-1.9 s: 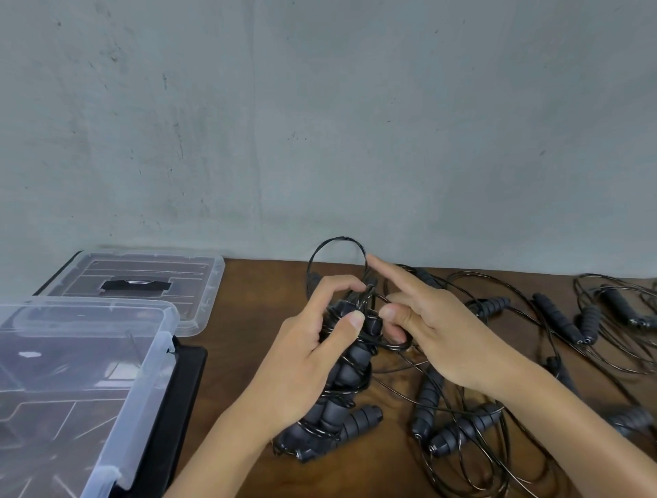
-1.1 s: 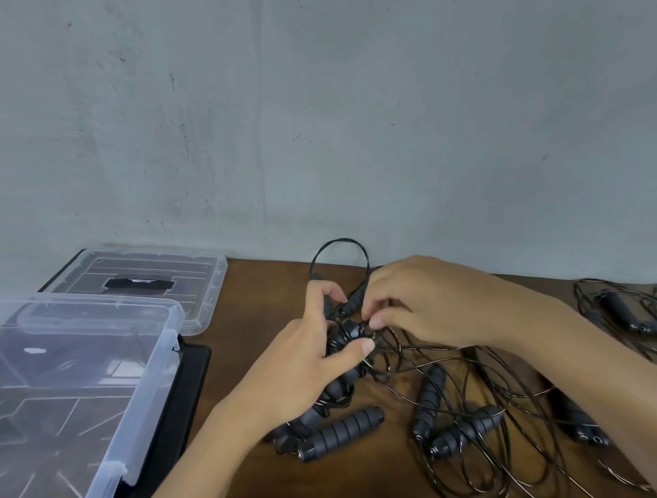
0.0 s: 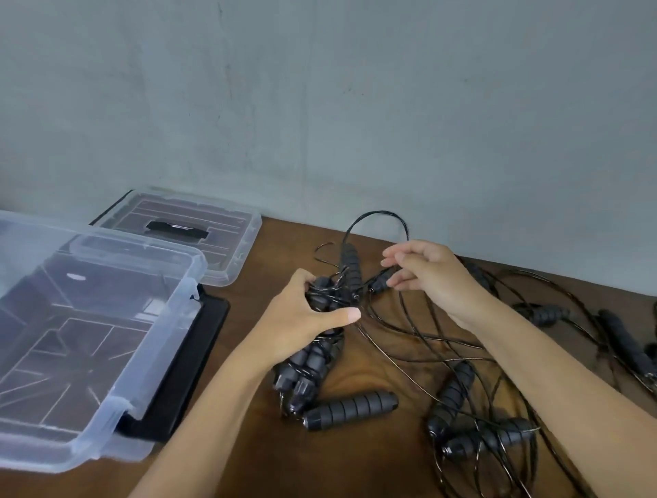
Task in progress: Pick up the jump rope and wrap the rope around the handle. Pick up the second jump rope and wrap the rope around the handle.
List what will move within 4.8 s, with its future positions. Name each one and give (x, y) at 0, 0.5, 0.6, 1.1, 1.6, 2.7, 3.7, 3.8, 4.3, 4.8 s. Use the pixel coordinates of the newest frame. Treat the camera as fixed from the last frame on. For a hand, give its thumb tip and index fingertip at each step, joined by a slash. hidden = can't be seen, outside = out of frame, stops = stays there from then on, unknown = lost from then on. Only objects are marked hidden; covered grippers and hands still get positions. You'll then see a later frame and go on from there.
black jump rope with foam handles: (312, 344) (293, 264) (292, 257) stops
black jump rope with foam handles: (342, 409) (342, 409) (342, 409) (342, 409) (342, 409) (370, 340) (575, 276) (585, 267) (589, 247) (587, 221)
left hand: (360, 309)/(330, 292) (317, 250)/(293, 235) (316, 248)/(295, 235) (303, 243)/(278, 237) (318, 297)/(316, 285) (385, 352)/(391, 322) (639, 299)/(579, 289) (655, 296)/(569, 286) (592, 281)/(579, 288) (592, 248)/(589, 263)
right hand: (402, 256)/(386, 257) (387, 284)/(375, 283) (380, 280)/(368, 279) (359, 276)/(346, 276) (354, 315)/(341, 315) (425, 296)/(405, 293) (543, 200)/(525, 187) (550, 191)/(534, 177) (562, 168)/(535, 148) (639, 116)/(548, 116)

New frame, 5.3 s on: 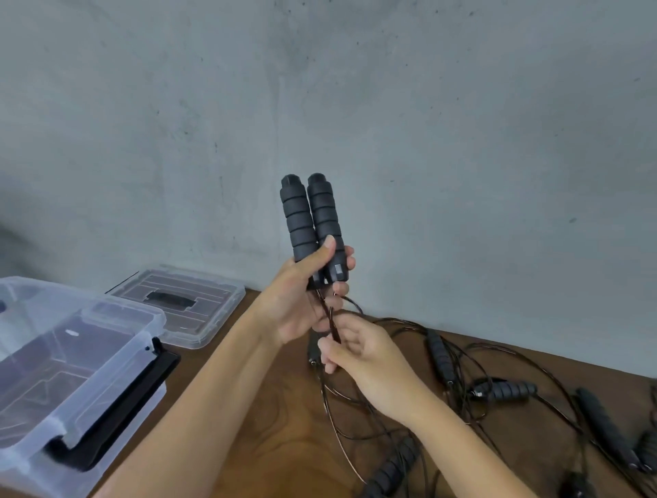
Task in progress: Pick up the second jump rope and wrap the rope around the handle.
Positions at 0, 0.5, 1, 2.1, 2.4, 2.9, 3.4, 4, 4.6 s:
black jump rope with foam handles: (314, 231) (289, 238) (307, 251) (416, 308) (435, 329) (471, 359) (400, 315) (396, 322) (398, 324)
left hand: (337, 242)/(352, 255) (312, 252)/(325, 263) (317, 253)/(341, 277) (424, 338)/(418, 347) (432, 362)/(426, 377) (461, 402)/(454, 422) (415, 338)/(423, 364) (404, 321)/(424, 368) (404, 313)/(425, 368)
right hand: (321, 340)/(315, 332) (353, 328)/(362, 338) (380, 277)/(378, 284) (366, 286)/(387, 241) (363, 289)/(375, 261) (389, 328)/(395, 328) (425, 303)/(411, 301) (412, 288)/(402, 303) (407, 293)/(392, 304)

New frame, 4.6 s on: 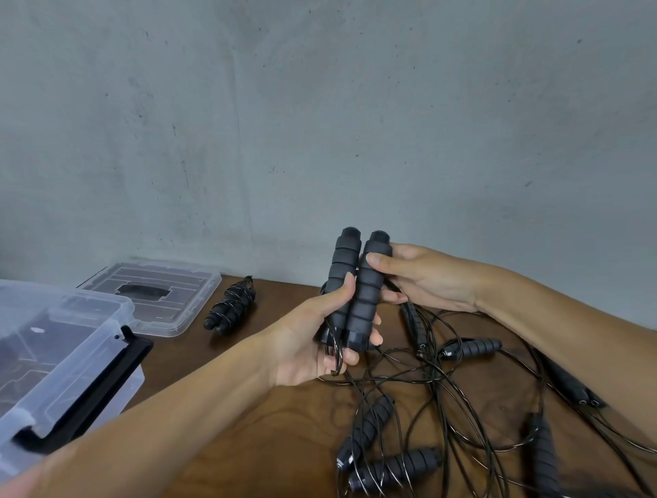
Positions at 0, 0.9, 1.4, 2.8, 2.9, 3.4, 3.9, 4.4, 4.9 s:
black jump rope with foam handles: (356, 287) (420, 313) (353, 286) (283, 312) (286, 313) (279, 319) (240, 274) (235, 271) (277, 274)
left hand: (360, 277)/(384, 327) (423, 354)/(411, 365) (375, 305)/(376, 323) (274, 290)/(287, 350) (286, 303)/(281, 354) (270, 342)/(258, 347) (247, 272)/(259, 289) (251, 268)/(260, 289) (290, 278)/(283, 308)
right hand: (365, 258)/(353, 271) (342, 296)/(334, 291) (373, 319)/(365, 318) (279, 262)/(263, 259) (269, 266)/(268, 266) (261, 287)/(278, 283) (267, 290)/(269, 301) (293, 286)/(296, 293) (289, 242)/(292, 244)

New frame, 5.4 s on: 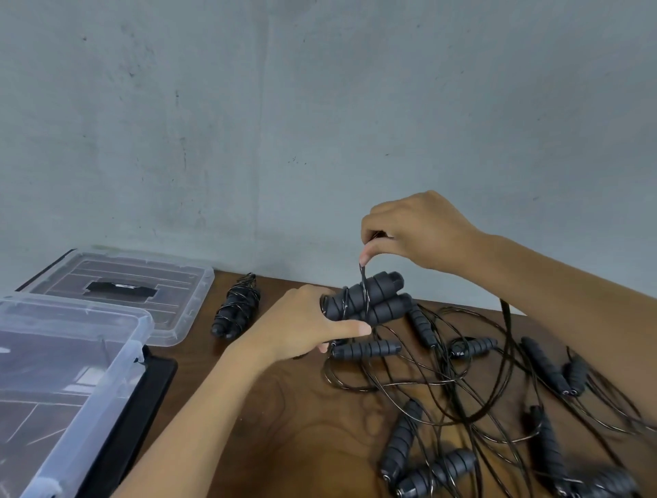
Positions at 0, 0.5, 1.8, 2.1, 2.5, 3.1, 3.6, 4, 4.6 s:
black jump rope with foam handles: (364, 303) (315, 263) (360, 297) (339, 282) (306, 267) (310, 263) (370, 298) (388, 297) (338, 251)
left hand: (369, 326)/(346, 328) (322, 263)/(326, 295) (357, 319)/(342, 328) (347, 294)/(336, 316) (309, 264)/(321, 291) (321, 258)/(319, 287) (379, 316)/(341, 323) (389, 320)/(355, 295) (350, 275)/(346, 282)
right hand: (352, 258)/(371, 247) (357, 273)/(360, 289) (360, 248)/(357, 244) (368, 253)/(354, 266) (367, 250)/(377, 266) (397, 225)/(391, 236) (373, 242)/(377, 251) (360, 267)/(358, 261) (362, 255)/(377, 276)

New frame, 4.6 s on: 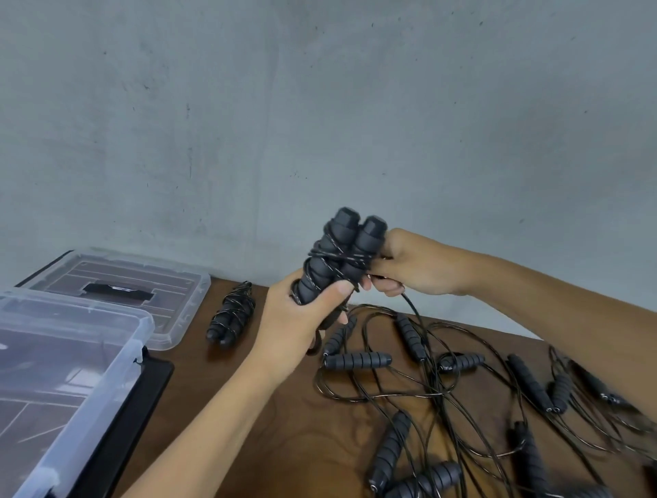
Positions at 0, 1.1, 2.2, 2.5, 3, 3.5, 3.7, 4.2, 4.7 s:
black jump rope with foam handles: (337, 262) (325, 274) (375, 306) (346, 280) (326, 274) (329, 273) (342, 276) (344, 275) (339, 281)
left hand: (346, 284)/(343, 291) (342, 281)/(320, 306) (385, 348)/(361, 277) (360, 294)/(349, 291) (332, 282)/(335, 294) (333, 277)/(351, 301) (348, 305)/(364, 310) (359, 309)/(371, 315) (368, 308)/(357, 315)
right hand: (358, 266)/(371, 287) (376, 258)/(357, 262) (358, 296)/(347, 306) (346, 303)/(345, 311) (350, 310)/(344, 329) (358, 316)/(348, 323) (373, 315)/(365, 320) (372, 325)/(356, 336) (350, 326)/(337, 357)

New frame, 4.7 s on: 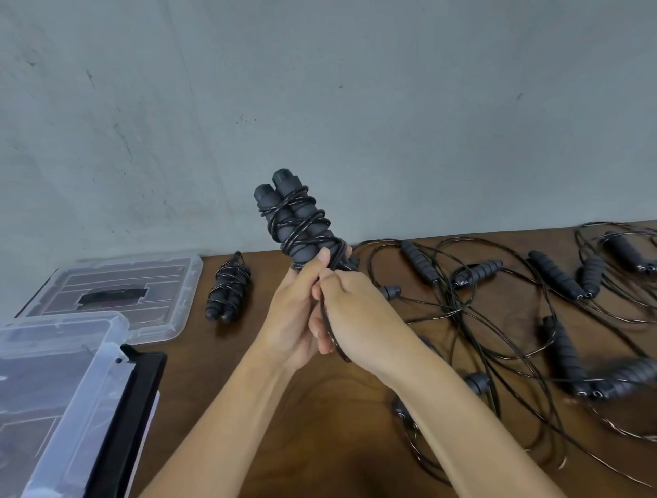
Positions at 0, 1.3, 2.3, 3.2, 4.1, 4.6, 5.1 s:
black jump rope with foam handles: (300, 224) (354, 250) (445, 288) (479, 285) (499, 313) (489, 310) (486, 302)
left hand: (337, 245)/(335, 255) (275, 238)/(371, 247) (481, 255)/(478, 258) (485, 243)/(486, 252) (510, 270)/(500, 281) (506, 274)/(502, 281) (502, 281)/(496, 283)
right hand: (324, 269)/(315, 307) (394, 283)/(383, 312) (482, 267)/(478, 274) (542, 251)/(521, 227) (549, 256)/(542, 244) (521, 268)/(509, 264) (521, 261)/(499, 261)

